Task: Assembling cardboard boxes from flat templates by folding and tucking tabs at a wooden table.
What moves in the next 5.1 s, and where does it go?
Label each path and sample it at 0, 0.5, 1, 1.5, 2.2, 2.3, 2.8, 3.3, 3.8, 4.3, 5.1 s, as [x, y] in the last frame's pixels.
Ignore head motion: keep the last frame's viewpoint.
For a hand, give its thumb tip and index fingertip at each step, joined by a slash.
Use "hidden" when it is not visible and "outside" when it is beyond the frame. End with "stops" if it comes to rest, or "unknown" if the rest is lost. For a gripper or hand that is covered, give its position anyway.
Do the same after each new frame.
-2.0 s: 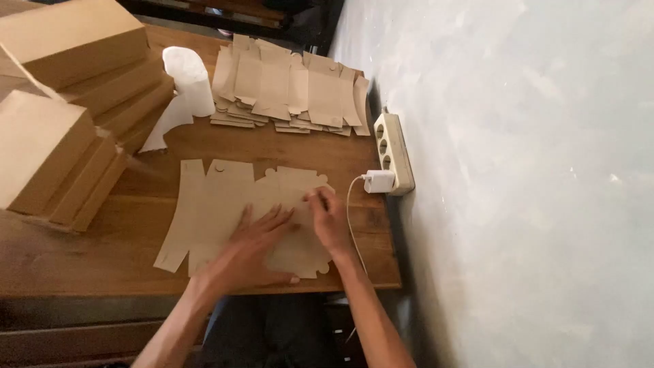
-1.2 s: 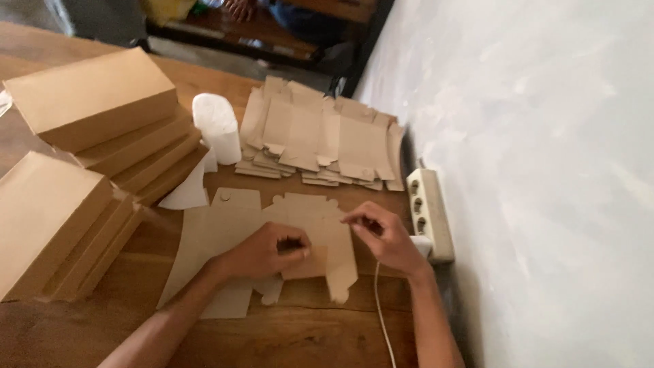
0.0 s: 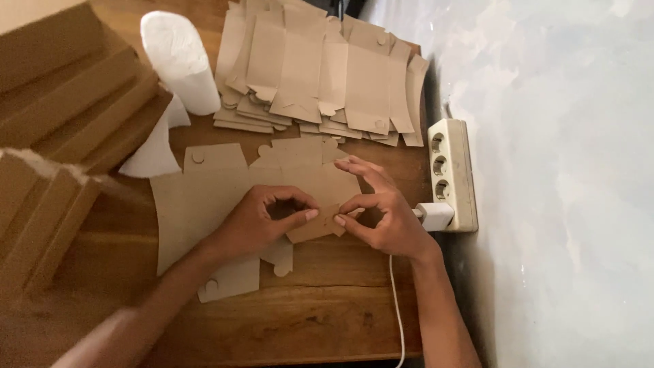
left hand: [314, 212]/[321, 209] [315, 217]/[321, 214] [314, 228]/[321, 224] [315, 230]/[320, 234] [279, 272]/[286, 222] [282, 242]/[285, 234] [299, 233]/[291, 231] [297, 241]/[295, 232] [301, 241]/[291, 241] [298, 243]/[284, 241] [295, 244]/[282, 244]
right hand: [332, 220]/[335, 217] [330, 231]/[341, 225] [320, 237]/[336, 230] [319, 243]/[330, 239] [337, 205]/[343, 218] [336, 207]/[341, 220] [321, 218]/[326, 223] [308, 228]/[314, 231] [305, 236]/[307, 234] stops

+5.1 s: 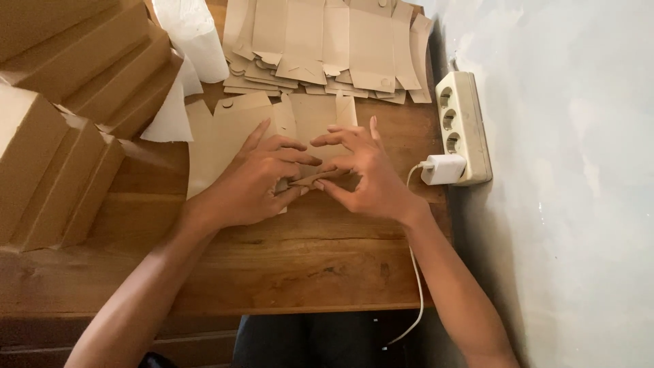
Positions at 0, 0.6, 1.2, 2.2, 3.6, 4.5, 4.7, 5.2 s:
brown cardboard box template: [298, 138] [311, 135] [345, 123] [326, 137] [311, 121] [302, 126] stops
left hand: [307, 192]/[295, 194] [301, 172]/[296, 173] [291, 169]/[290, 137] [249, 150]/[271, 135] [308, 158]/[305, 149] [311, 169]/[318, 157] [310, 173]/[315, 154] [306, 177]/[320, 164]
right hand: [315, 189]/[322, 182] [370, 137]/[387, 87] [399, 125]/[424, 93] [330, 190]/[334, 188] [337, 155]/[331, 161] [325, 164]/[323, 171] [325, 166]/[321, 170] [324, 167]/[319, 164]

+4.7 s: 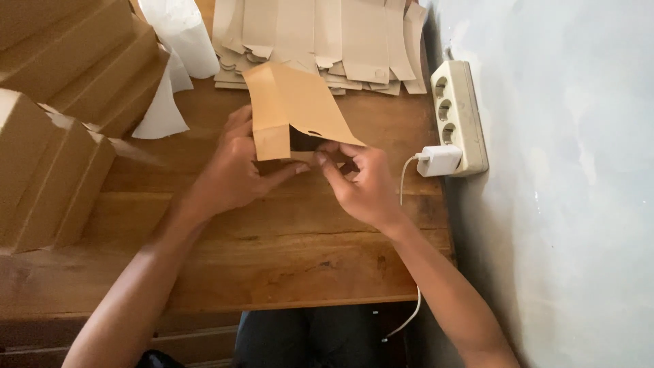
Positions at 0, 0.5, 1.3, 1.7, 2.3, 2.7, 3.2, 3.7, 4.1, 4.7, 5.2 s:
brown cardboard box template: [293, 120] [297, 118] [335, 104] [318, 111] [311, 120] [305, 122] [306, 118] [308, 120] [304, 119] [301, 94] [325, 89]
left hand: [303, 166]/[308, 146] [300, 170]/[313, 156] [293, 153]/[283, 156] [277, 145]/[262, 144] [280, 150]/[282, 136] [303, 161]/[305, 161] [303, 159]/[306, 160] [302, 160]/[302, 169] [304, 165]/[304, 160] [285, 134]/[279, 128] [304, 146]/[297, 143]
right hand: [318, 158]/[314, 163] [317, 159]/[311, 156] [364, 140]/[351, 101] [352, 138]/[342, 120] [335, 149]/[333, 142] [319, 164]/[329, 163] [321, 163]/[329, 161] [314, 174]/[325, 174] [309, 164]/[320, 161] [351, 142]/[355, 124] [320, 149]/[327, 109]

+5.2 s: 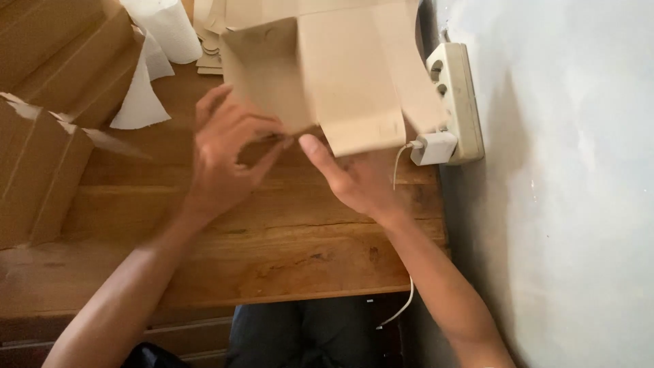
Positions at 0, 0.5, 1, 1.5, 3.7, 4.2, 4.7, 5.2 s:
brown cardboard box template: [312, 77] [317, 85] [307, 100] [305, 98] [291, 103] [284, 110] [283, 113] [279, 111]
left hand: [291, 137]/[284, 135] [293, 162]/[288, 156] [257, 110]/[259, 136] [222, 85]/[203, 103] unknown
right hand: [306, 141]/[315, 98] [331, 116]/[332, 98] [326, 120]/[319, 100] [325, 120]/[316, 102] [322, 121]/[343, 148] [320, 128]/[344, 153] [325, 119]/[320, 119] [321, 139]/[327, 130]

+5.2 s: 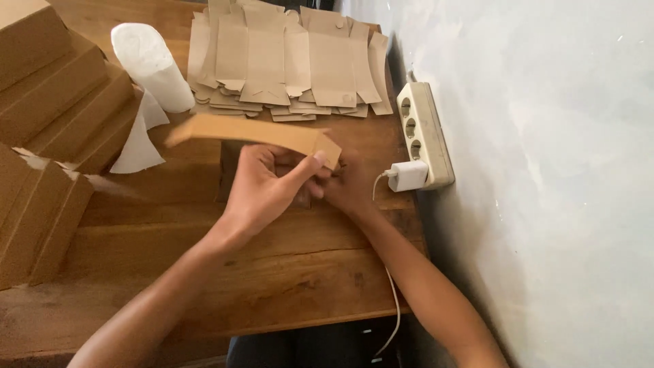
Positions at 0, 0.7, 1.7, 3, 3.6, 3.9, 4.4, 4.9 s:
brown cardboard box template: [261, 148] [245, 135] [244, 140] [241, 139] [254, 134] [256, 135] [284, 137] [309, 149]
left hand: [327, 154]/[325, 174] [284, 148]/[279, 160] [293, 156]/[289, 155] [291, 156]/[289, 154] [300, 159]/[293, 167] [299, 158]/[287, 153] [240, 127]/[200, 93] [273, 142]/[266, 146]
right hand: [302, 171]/[308, 163] [317, 143]/[316, 140] [307, 148]/[310, 142] [297, 157]/[302, 148] [297, 161]/[320, 151] [299, 157]/[317, 146] [340, 129]/[350, 129] [295, 180]/[297, 175]

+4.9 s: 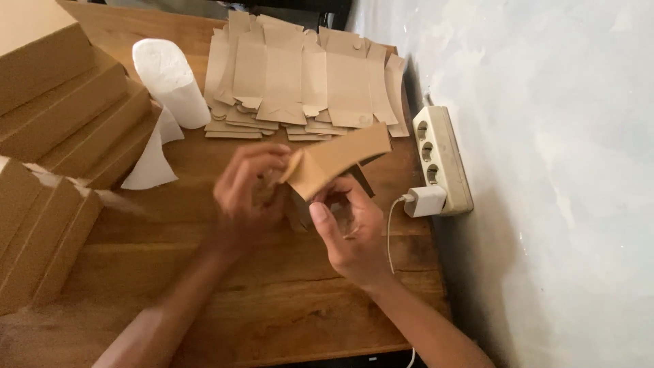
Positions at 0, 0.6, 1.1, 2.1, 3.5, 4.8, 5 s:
brown cardboard box template: [329, 174] [334, 172] [340, 169] [348, 171] [294, 170] [325, 121] [316, 126]
left hand: [291, 165]/[285, 169] [294, 176]/[291, 173] [304, 183]/[304, 180] [306, 179]/[309, 182] [244, 131]/[239, 130] [318, 204]/[256, 117] [321, 202]/[269, 127]
right hand: [314, 206]/[315, 200] [327, 180]/[327, 185] [327, 180]/[329, 179] [319, 183]/[326, 183] [332, 176]/[356, 126] [359, 152]/[403, 116] [341, 166]/[366, 130]

